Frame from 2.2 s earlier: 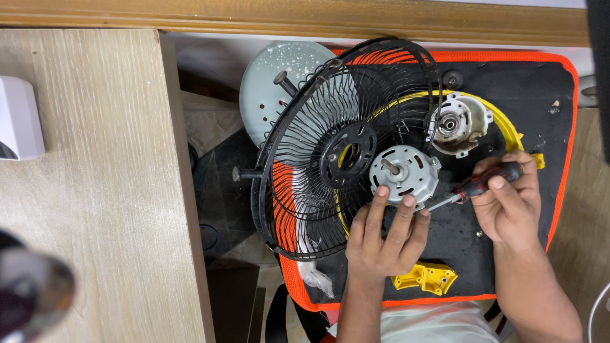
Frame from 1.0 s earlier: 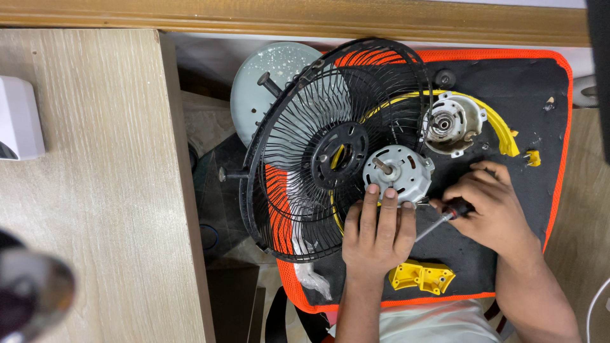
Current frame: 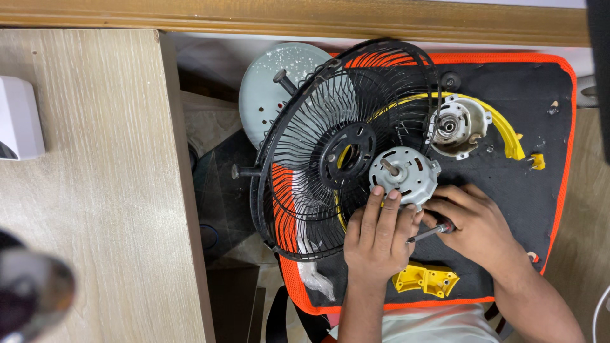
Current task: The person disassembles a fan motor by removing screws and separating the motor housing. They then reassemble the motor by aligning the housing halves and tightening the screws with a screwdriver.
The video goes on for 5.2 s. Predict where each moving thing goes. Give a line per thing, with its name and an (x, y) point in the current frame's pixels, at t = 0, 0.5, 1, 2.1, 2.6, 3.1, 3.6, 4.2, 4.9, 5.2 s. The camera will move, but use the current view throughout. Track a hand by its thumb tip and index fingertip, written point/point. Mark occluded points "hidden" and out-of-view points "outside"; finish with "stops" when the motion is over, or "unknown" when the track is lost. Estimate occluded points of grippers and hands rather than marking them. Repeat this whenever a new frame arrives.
red and black handled screwdriver: (442, 228) (454, 231) (494, 239) (448, 226) (443, 225) (442, 227) (444, 224) (445, 220) stops
right hand: (428, 220)/(426, 206) (426, 217)/(430, 207) (439, 230)/(453, 218) (421, 218)/(431, 209) (423, 216)/(431, 209) (421, 216)/(430, 210) (421, 218)/(432, 209) stops

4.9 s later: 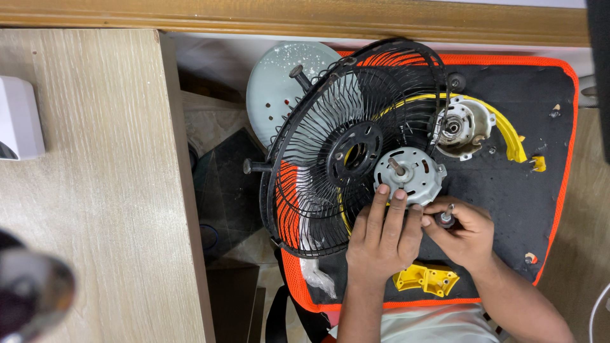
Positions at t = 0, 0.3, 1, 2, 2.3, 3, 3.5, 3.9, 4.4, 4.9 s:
red and black handled screwdriver: (446, 217) (448, 218) (446, 221) (457, 212) (452, 219) (459, 214) (478, 175) (440, 175) (453, 158) (453, 158)
left hand: (416, 213)/(412, 205) (417, 213)/(415, 203) (416, 215)/(415, 203) (413, 213)/(415, 199) (419, 217)/(415, 200) (421, 214)/(423, 199) (419, 209)/(421, 199) (427, 209)/(425, 198) (423, 205)/(428, 192) (425, 205)/(427, 192)
right hand: (423, 219)/(428, 210) (426, 218)/(430, 210) (424, 214)/(433, 207) (430, 214)/(444, 208) (429, 217)/(440, 211) (443, 219)/(448, 204) (464, 181)/(470, 152) (435, 205)/(455, 171) (462, 199)/(469, 196) (439, 220)/(437, 201)

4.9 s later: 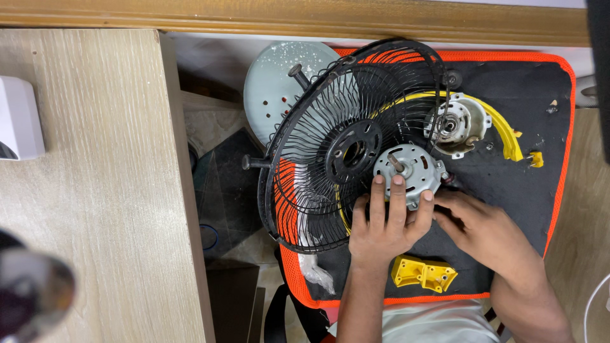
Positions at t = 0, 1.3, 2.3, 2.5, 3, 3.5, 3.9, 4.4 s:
grey fan motor with shaft: (407, 174) (407, 174) (449, 187) (450, 187) (452, 197) (462, 190) (491, 179) (507, 175)
black wire fan grille: (353, 150) (353, 150) (353, 150) (353, 150) (347, 151) (349, 149) (366, 158) (370, 164)
left hand: (424, 202)/(426, 189) (418, 206)/(409, 197) (451, 238)/(458, 231) (445, 231)/(445, 224) (343, 238)/(315, 270) (307, 264)/(275, 220) (324, 219)/(329, 199) (376, 193)/(364, 171)
right hand: (438, 217)/(436, 198) (451, 209)/(448, 209) (478, 204)/(446, 198) (474, 202)/(445, 194) (471, 216)/(434, 194) (487, 210)/(438, 169) (520, 202)/(468, 162) (540, 195)/(488, 156)

